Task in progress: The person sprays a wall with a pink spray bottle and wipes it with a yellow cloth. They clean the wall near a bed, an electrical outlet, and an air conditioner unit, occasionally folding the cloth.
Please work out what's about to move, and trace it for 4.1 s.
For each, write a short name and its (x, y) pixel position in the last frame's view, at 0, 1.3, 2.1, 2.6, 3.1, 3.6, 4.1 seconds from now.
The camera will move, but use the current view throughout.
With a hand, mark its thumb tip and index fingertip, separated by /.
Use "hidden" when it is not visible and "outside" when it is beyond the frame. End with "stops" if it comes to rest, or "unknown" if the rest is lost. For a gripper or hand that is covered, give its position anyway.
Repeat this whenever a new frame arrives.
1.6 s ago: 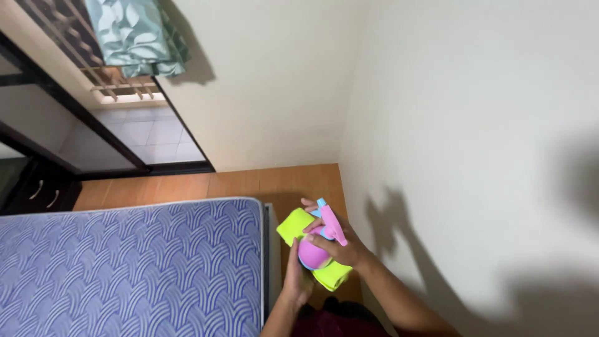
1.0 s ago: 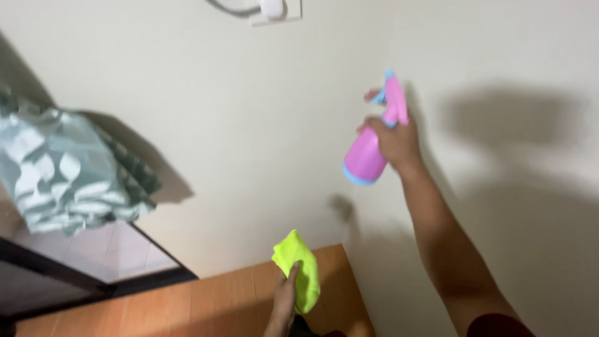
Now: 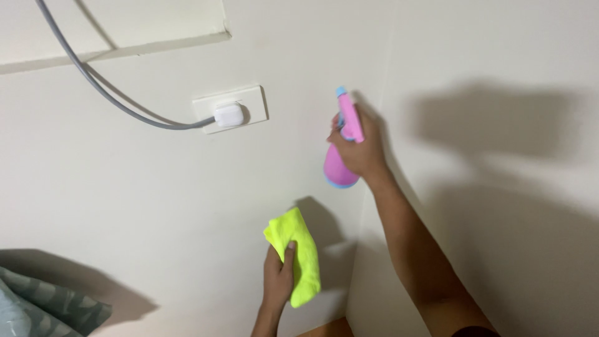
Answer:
pink spray bottle: (343, 150) (293, 247) (281, 245) (266, 255) (275, 215) (292, 149) (307, 130)
yellow cloth: (296, 253) (336, 165) (306, 60) (287, 174) (283, 51) (349, 57) (358, 17)
left hand: (291, 243)/(290, 233) (305, 254)/(293, 223) (291, 251)/(282, 228) (277, 261)/(266, 238) (283, 218)/(251, 181) (300, 128)/(288, 97) (314, 109)/(310, 76)
right hand: (337, 129)/(339, 116) (329, 179)/(339, 167) (279, 62)/(303, 36) (272, 186)/(284, 178) (252, 24)/(267, 6) (328, 70)/(363, 46) (342, 13)/outside

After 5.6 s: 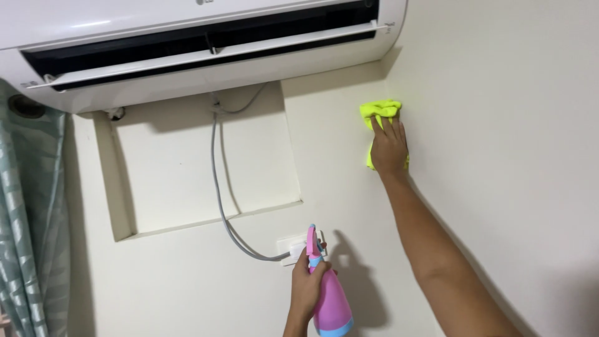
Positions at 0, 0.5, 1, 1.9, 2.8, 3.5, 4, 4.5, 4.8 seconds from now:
pink spray bottle: (327, 292) (317, 324) outside outside outside (400, 336) outside outside outside
yellow cloth: (383, 127) (357, 138) (305, 182) (300, 234) (414, 224) (408, 201) outside (359, 243) outside
left hand: (326, 264)/(323, 244) (315, 300)/(313, 279) outside/(324, 314) (340, 317)/(331, 294) (362, 318)/(350, 295) (409, 315)/(406, 302) outside outside/(343, 336) outside
right hand: (377, 134)/(370, 116) (336, 145)/(350, 124) (319, 192)/(307, 180) (310, 246)/(297, 246) (406, 240)/(413, 228) (393, 214)/(404, 194) outside (347, 265)/(357, 247) outside

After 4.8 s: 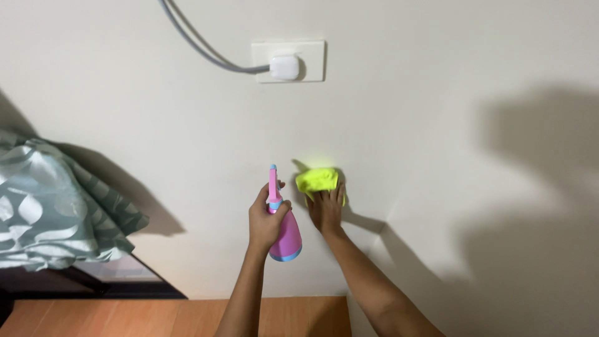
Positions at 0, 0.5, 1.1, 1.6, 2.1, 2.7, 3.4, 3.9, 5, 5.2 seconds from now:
pink spray bottle: (283, 225) (255, 205) (249, 220) (255, 264) (206, 266) (203, 244) (226, 233) (214, 175) (175, 200) (185, 196)
yellow cloth: (320, 183) (345, 132) (257, 119) (378, 110) (295, 45) (276, 103) (288, 47) (317, 141) (251, 94) (232, 46)
left hand: (287, 203)/(279, 182) (262, 185)/(257, 164) (250, 201)/(246, 177) (253, 239)/(241, 204) (204, 242)/(195, 209) (203, 221)/(203, 192) (230, 214)/(232, 181) (226, 158)/(224, 119) (174, 178)/(174, 149) (185, 175)/(185, 146)
right hand: (307, 195)/(312, 183) (324, 136)/(345, 121) (266, 135)/(253, 131) (367, 125)/(382, 108) (273, 68)/(281, 43) (266, 127)/(269, 105) (287, 71)/(272, 45) (306, 151)/(316, 134) (239, 110)/(251, 90) (208, 59)/(229, 40)

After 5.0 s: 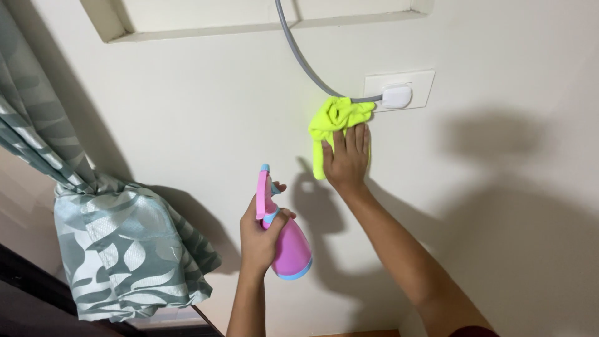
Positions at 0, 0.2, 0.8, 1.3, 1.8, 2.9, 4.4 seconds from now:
pink spray bottle: (285, 237) (295, 233) (293, 230) (183, 189) (187, 250) (237, 288) outside
yellow cloth: (337, 125) (326, 82) (335, 94) (307, 71) (105, 93) (210, 122) (228, 215)
left hand: (283, 214)/(277, 185) (294, 210)/(289, 181) (296, 210)/(289, 179) (188, 160)/(177, 140) (182, 224)/(165, 197) (233, 266)/(220, 245) outside/(299, 334)
right hand: (325, 142)/(338, 122) (302, 96)/(322, 77) (318, 113)/(336, 86) (273, 90)/(302, 58) (124, 129)/(93, 101) (210, 150)/(196, 126) (237, 232)/(220, 229)

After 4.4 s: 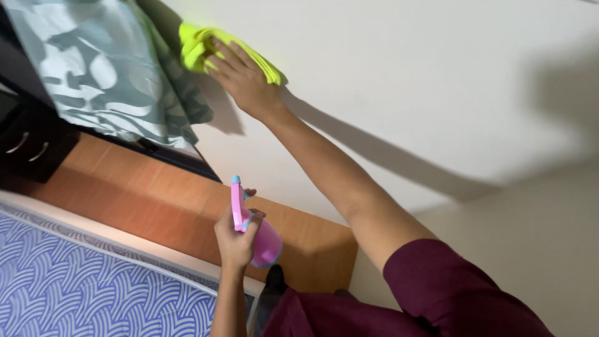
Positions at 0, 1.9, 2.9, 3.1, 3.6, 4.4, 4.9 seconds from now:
pink spray bottle: (259, 234) (249, 206) (308, 181) (283, 212) (274, 213) (235, 217) (211, 117)
yellow cloth: (220, 51) outside (413, 65) (300, 73) (366, 209) (238, 110) (287, 103)
left hand: (257, 216)/(250, 194) (253, 189)/(247, 171) (314, 159)/(312, 148) (286, 192)/(283, 177) (284, 189)/(271, 176) (241, 193)/(233, 187) (222, 90)/(211, 82)
right hand: (226, 77)/(208, 65) outside (406, 77)/(413, 37) (305, 103)/(292, 94) (370, 200)/(357, 194) (249, 126)/(235, 117) (302, 106)/(300, 85)

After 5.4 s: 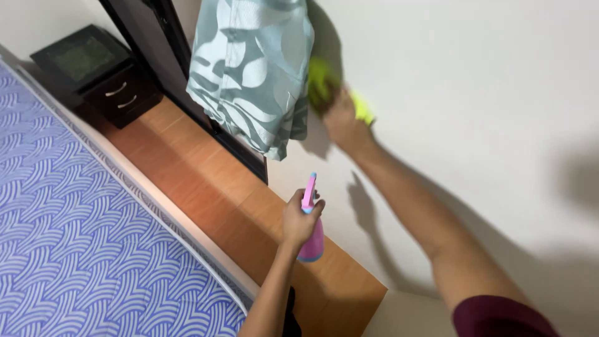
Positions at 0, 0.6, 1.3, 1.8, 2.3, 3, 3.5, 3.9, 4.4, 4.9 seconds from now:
pink spray bottle: (310, 227) (326, 174) (258, 28) outside outside outside outside outside outside hidden
yellow cloth: (334, 92) (414, 132) outside hidden hidden hidden hidden hidden outside hidden
left hand: (323, 201)/(315, 194) (356, 151)/(349, 125) outside outside unknown
right hand: (331, 114)/(329, 101) (429, 152)/(437, 123) outside unknown

